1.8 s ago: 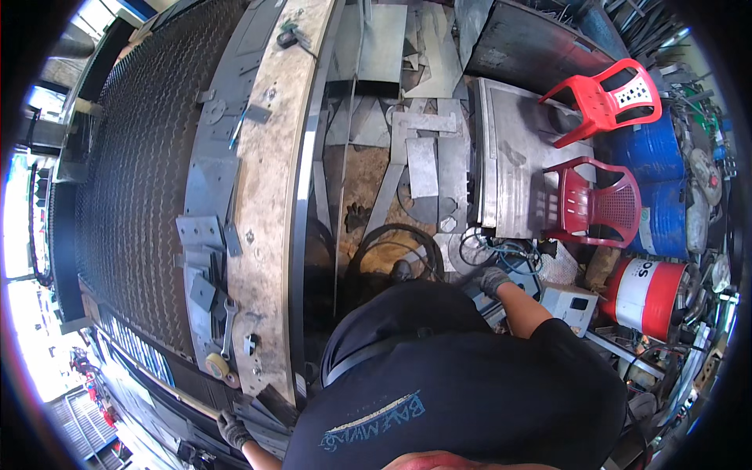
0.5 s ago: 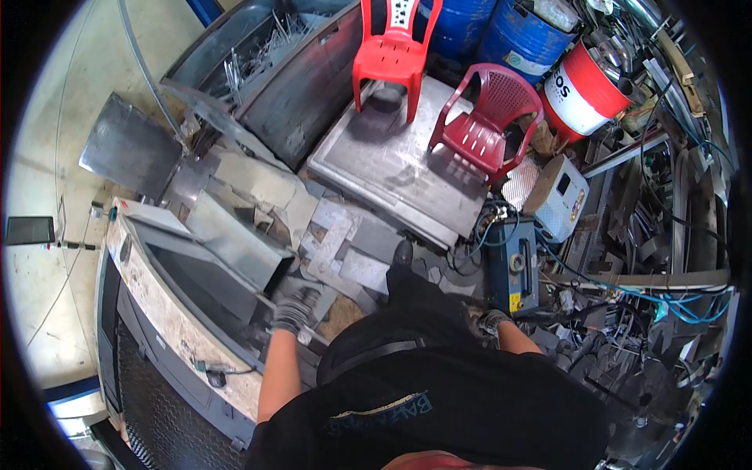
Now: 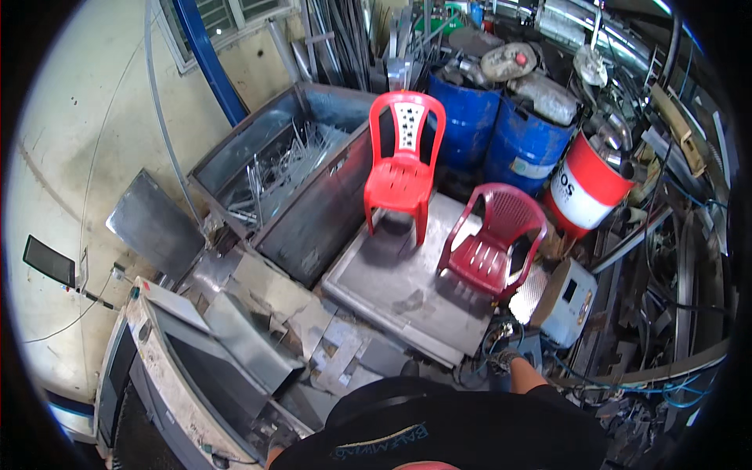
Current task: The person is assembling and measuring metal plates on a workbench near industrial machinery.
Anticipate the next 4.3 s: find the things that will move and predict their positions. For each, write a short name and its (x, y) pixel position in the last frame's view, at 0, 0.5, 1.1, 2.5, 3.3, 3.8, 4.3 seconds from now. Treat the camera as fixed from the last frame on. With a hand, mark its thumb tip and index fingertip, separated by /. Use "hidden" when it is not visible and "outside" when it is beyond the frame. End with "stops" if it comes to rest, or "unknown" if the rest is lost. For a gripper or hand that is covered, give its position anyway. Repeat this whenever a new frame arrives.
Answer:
left hand: (318, 418)/(323, 426) (316, 378)/(313, 373) (300, 215)/(289, 202) (299, 214)/(285, 212) (345, 173)/(342, 174) (430, 116)/(427, 127) (462, 173)/(457, 178)
right hand: (488, 356)/(491, 362) (478, 359)/(484, 359) (461, 366)/(461, 371) (434, 112)/(442, 110) (429, 136)/(433, 134) (421, 104)/(415, 107) (434, 170)/(442, 163)

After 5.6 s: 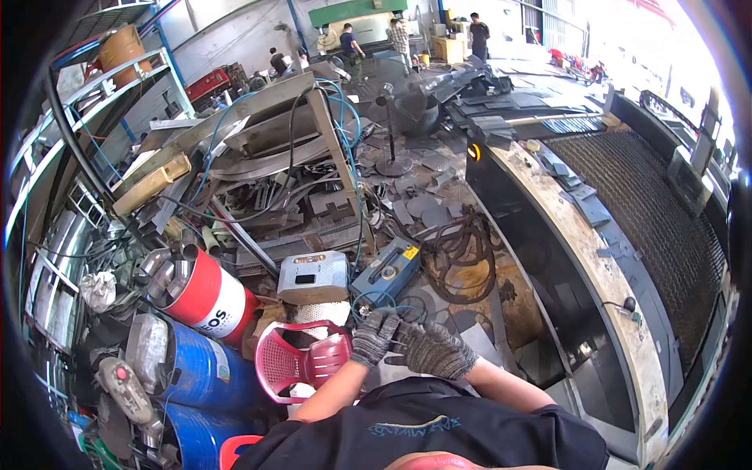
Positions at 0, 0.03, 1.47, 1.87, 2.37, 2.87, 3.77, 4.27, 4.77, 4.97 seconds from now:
left hand: (393, 319)/(389, 314) (391, 317)/(385, 310) (395, 360)/(402, 352) (399, 366)/(408, 354) (393, 357)/(395, 348) (381, 309)/(391, 316) (375, 334)/(384, 342) (354, 329)/(368, 337) (337, 316)/(353, 320) (310, 316)/(329, 316)
right hand: (424, 325)/(401, 318) (424, 319)/(401, 313) (391, 275)/(378, 260) (395, 283)/(396, 264) (383, 300)/(372, 292) (364, 280)/(304, 286) (333, 330)/(290, 329) (301, 346)/(285, 330) (312, 338)/(308, 335) (326, 320)/(315, 321)

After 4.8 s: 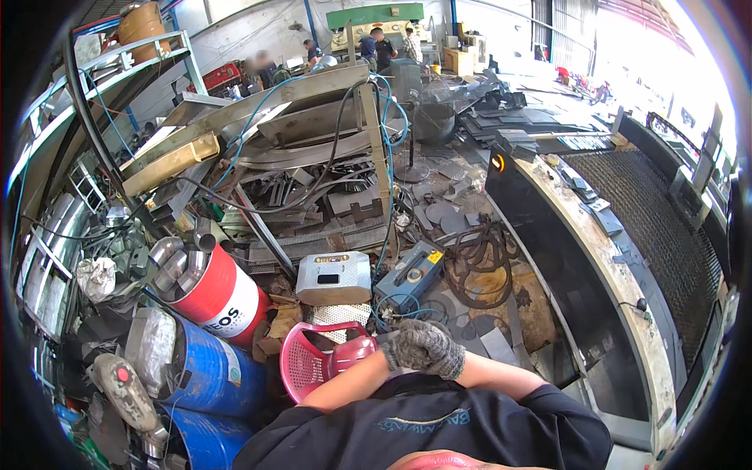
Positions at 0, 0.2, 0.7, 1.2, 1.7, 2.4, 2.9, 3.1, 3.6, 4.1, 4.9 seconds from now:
left hand: (418, 309)/(432, 313) (390, 309)/(410, 309) (438, 337)/(441, 327) (411, 400)/(403, 398) (413, 407)/(408, 404) (392, 371)/(390, 371) (393, 341)/(386, 341) (426, 317)/(420, 322) (441, 322)/(439, 320) (481, 284)/(474, 286) (556, 223)/(554, 230)
right hand: (407, 331)/(399, 330) (421, 311)/(407, 313) (437, 327)/(418, 333) (528, 393)/(532, 390) (533, 455)/(532, 457) (528, 420)/(527, 429) (526, 381)/(523, 374) (523, 390)/(523, 384) (536, 394)/(535, 398) (575, 313)/(573, 320) (612, 273)/(609, 274)

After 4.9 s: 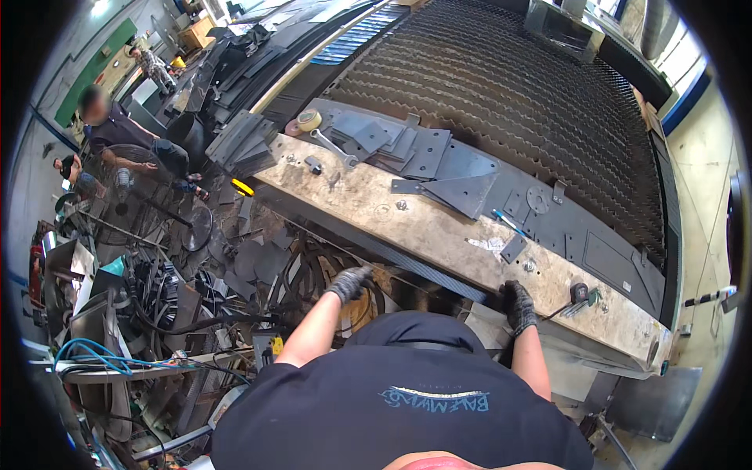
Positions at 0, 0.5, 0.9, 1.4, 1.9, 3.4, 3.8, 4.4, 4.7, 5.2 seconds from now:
stack of triangular steel plates: (463, 194) (463, 194) (463, 197) (463, 205) (461, 197) (459, 238) (465, 257) (472, 254) (477, 250) (487, 243)
left hand: (368, 266)/(372, 277) (406, 214)/(417, 222) (428, 191)/(436, 205) (435, 198)/(437, 213) (441, 196)/(447, 206) (591, 233)/(603, 233) (553, 311)/(577, 317) (568, 305)/(572, 305) (569, 254)/(584, 257) (464, 243)/(462, 231)
right hand: (512, 282)/(506, 283) (511, 271)/(501, 282) (511, 268)/(499, 281) (483, 211)/(474, 220) (471, 203)/(472, 218) (484, 260)/(486, 257) (506, 290)/(499, 290) (490, 276)/(474, 274) (487, 260)/(473, 262) (517, 249)/(496, 248)

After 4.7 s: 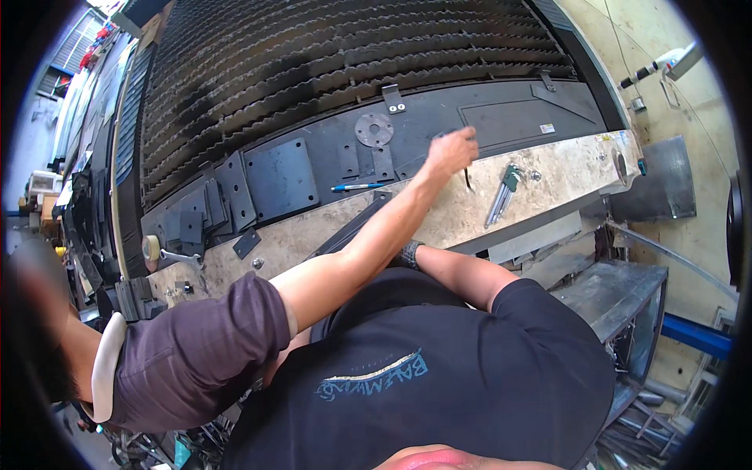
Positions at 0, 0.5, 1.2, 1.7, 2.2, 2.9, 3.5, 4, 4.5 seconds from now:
stack of triangular steel plates: (353, 230) (346, 239) (352, 243) (352, 244) (324, 226) (277, 249) (129, 325) (109, 436) (145, 360)
left hand: (454, 156)/(474, 149) (325, 255)/(315, 244) (312, 261)/(308, 254) (310, 266)/(308, 257) (270, 267)/(280, 254) (252, 256)/(276, 236) (95, 346)/(110, 330) (88, 434)/(92, 415) (81, 295)/(92, 306)
right hand: (371, 229)/(363, 234) (382, 214)/(364, 223) (385, 221)/(364, 215) (377, 221)/(365, 215) (352, 203)/(320, 172) (249, 263)/(252, 218) (186, 303)/(147, 246) outside/(95, 417) (158, 413)/(123, 344)

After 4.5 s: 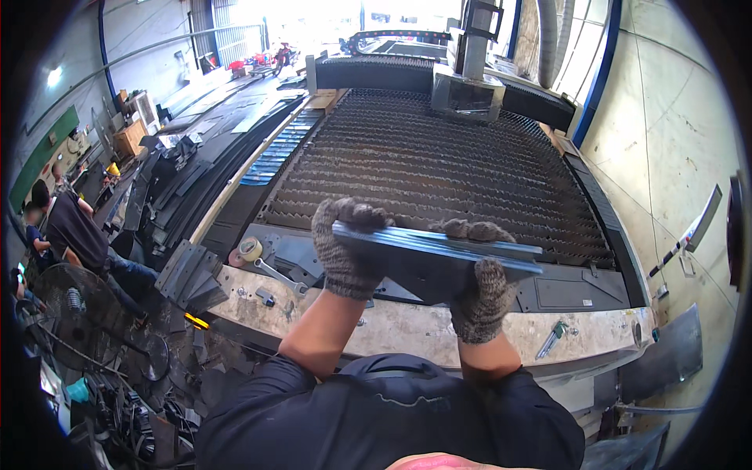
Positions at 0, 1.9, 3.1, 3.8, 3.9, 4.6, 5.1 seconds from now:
stack of triangular steel plates: (432, 258) (415, 330) (388, 304) (362, 274) (356, 277) (313, 357) (274, 352)
left hand: (328, 196)/(343, 210) (364, 309)/(381, 314) (361, 270)/(368, 275) (323, 249)/(345, 241) (311, 261)/(329, 253) (259, 349)/(269, 347) (236, 334)/(248, 333)
right hand: (483, 265)/(482, 226) (462, 303)/(447, 308) (431, 283)/(433, 281) (366, 258)/(371, 237) (366, 262)/(373, 237) (331, 324)/(328, 329) (296, 326)/(293, 334)

